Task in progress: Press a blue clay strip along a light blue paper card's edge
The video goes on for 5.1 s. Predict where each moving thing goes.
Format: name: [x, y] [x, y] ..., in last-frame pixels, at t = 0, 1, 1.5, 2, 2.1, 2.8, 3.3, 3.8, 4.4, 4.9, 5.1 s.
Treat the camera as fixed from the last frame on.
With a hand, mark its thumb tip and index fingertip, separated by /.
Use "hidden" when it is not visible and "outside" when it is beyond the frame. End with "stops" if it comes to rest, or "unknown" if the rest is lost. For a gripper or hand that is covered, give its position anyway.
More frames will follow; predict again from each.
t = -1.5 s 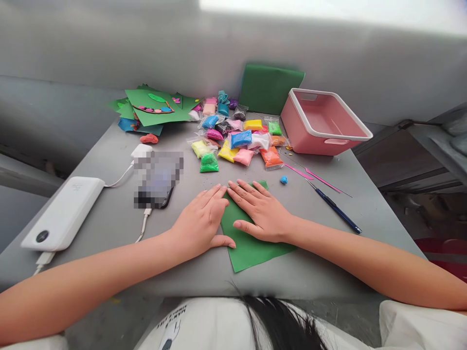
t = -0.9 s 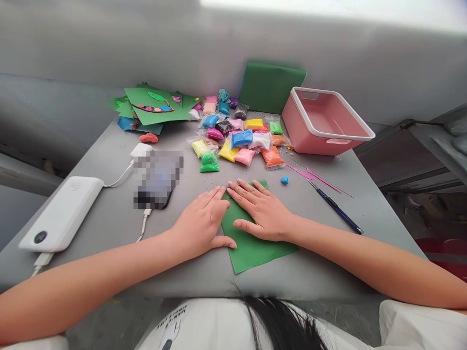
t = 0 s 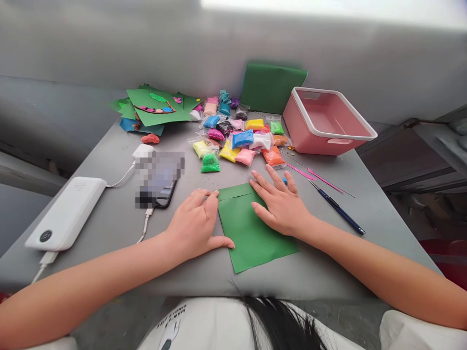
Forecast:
green paper sheet: [251, 227] [250, 231] [246, 237] [242, 236] [245, 236] [218, 219] [219, 206] stops
dark blue craft knife: [339, 209] [339, 209] [342, 212] [317, 199] [308, 204] [285, 202] [269, 211] [272, 219] [271, 224] stops
left hand: [232, 246]/[216, 193] [228, 224]/[223, 197] [222, 221]/[237, 208] [212, 228]/[231, 248] [228, 233]/[236, 243] [237, 213]/[230, 204] [238, 222]/[244, 209] [235, 225]/[250, 217] stops
right hand: [252, 202]/[250, 183] [244, 207]/[238, 192] [332, 203]/[325, 195] [317, 202]/[312, 202] [306, 206]/[299, 206] [277, 200]/[266, 199] [268, 210]/[257, 207] [272, 217]/[264, 216] [271, 222]/[262, 222] stops

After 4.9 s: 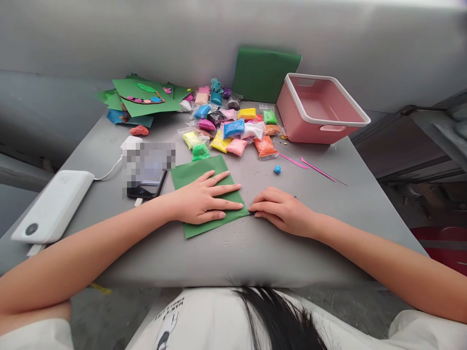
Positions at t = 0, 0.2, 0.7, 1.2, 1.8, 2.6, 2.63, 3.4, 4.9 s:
dark blue craft knife: [255, 212] [256, 213] [253, 215] [250, 217] [249, 217] [249, 215] [249, 214] [244, 219] [239, 218]
right hand: [258, 213]/[249, 213] [259, 214]/[250, 214] [257, 216]/[250, 216] [253, 218]/[251, 224] [252, 217]/[250, 221] [253, 215]/[251, 219] [253, 215]/[251, 219] [248, 220]/[246, 223] [246, 218]/[244, 222]

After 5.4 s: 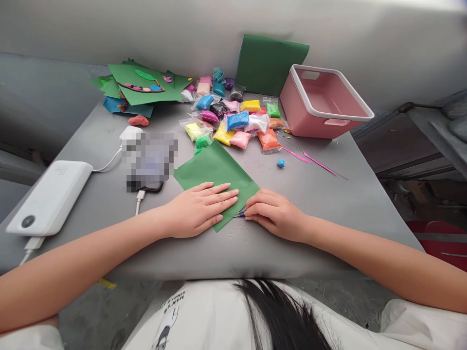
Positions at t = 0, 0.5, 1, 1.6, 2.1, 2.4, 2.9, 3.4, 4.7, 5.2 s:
green paper sheet: [217, 181] [217, 181] [216, 180] [217, 181] [221, 185] [220, 190] [218, 192] [229, 197] [238, 213] [238, 213]
dark blue craft knife: [247, 214] [244, 220] [239, 222] [247, 235] [321, 183] stops
narrow green paper strip: hidden hidden hidden hidden hidden hidden [243, 112] [241, 102] stops
left hand: [221, 217]/[237, 201] [221, 217]/[237, 201] [222, 216]/[236, 200] [219, 215]/[236, 202] [219, 212]/[237, 206] [217, 208]/[233, 203] [211, 193]/[226, 192] [238, 201]/[231, 175] [229, 203]/[239, 195] [231, 204]/[237, 193]
right hand: [248, 214]/[246, 219] [245, 219]/[242, 224] [241, 224]/[239, 228] [255, 234]/[251, 239] [287, 190]/[286, 184] [257, 223]/[244, 219] [274, 111]/[262, 110] [248, 184]/[253, 174] [246, 221]/[242, 187] [243, 229]/[241, 188]

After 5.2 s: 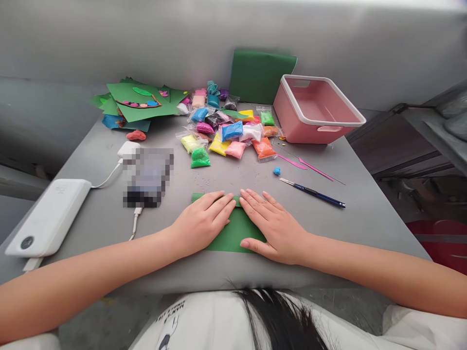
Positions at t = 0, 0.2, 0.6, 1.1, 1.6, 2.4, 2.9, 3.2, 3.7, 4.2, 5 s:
green paper sheet: [235, 225] [235, 224] [235, 225] [234, 225] [228, 223] [231, 226] [233, 234] [225, 208] [218, 238] [223, 227] [216, 201]
dark blue craft knife: [314, 193] [314, 193] [314, 193] [314, 193] [314, 193] [314, 193] [311, 197] [298, 199] [285, 191] [277, 192] [273, 208]
left hand: [228, 217]/[233, 204] [228, 218]/[234, 206] [229, 219]/[233, 207] [228, 217]/[232, 205] [210, 221]/[207, 202] [209, 221]/[209, 203] [230, 242]/[229, 208] [219, 210]/[235, 201] [219, 228]/[227, 216] [224, 231]/[237, 201] [214, 232]/[234, 215]
right hand: [241, 241]/[237, 199] [240, 243]/[238, 201] [241, 242]/[237, 201] [240, 244]/[237, 201] [236, 247]/[233, 202] [288, 216]/[277, 215] [302, 195]/[303, 197] [296, 196]/[291, 198] [282, 189]/[275, 191] [273, 190]/[267, 192] [272, 206]/[266, 208]

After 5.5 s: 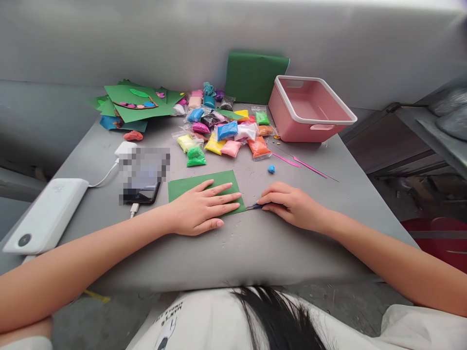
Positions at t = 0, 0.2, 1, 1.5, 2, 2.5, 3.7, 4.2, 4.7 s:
green paper sheet: [207, 195] [206, 195] hidden hidden [207, 196] [212, 197] [212, 197] [212, 204] [216, 200]
dark blue craft knife: [261, 206] [259, 206] [258, 210] [257, 213] [258, 214] [275, 194] [268, 201] [263, 206] [260, 202]
right hand: [265, 205]/[257, 207] [262, 205]/[254, 208] [263, 210]/[250, 214] [262, 214]/[249, 217] [266, 216]/[255, 219] [280, 195]/[271, 197] [271, 203]/[262, 205] [268, 208]/[256, 210] [265, 203]/[254, 205]

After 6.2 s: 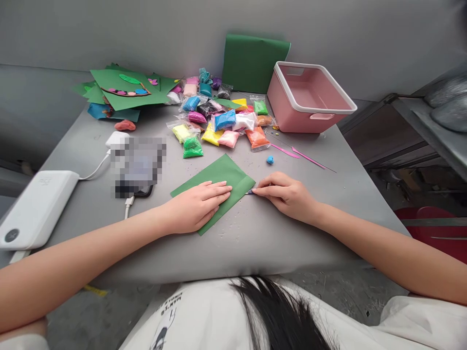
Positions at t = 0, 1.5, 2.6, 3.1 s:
dark blue craft knife: [258, 193] [264, 193] [261, 199] [257, 202]
right hand: [264, 192]/[251, 195] [257, 194]/[251, 188] [260, 198]/[253, 199] [256, 202]/[249, 204]

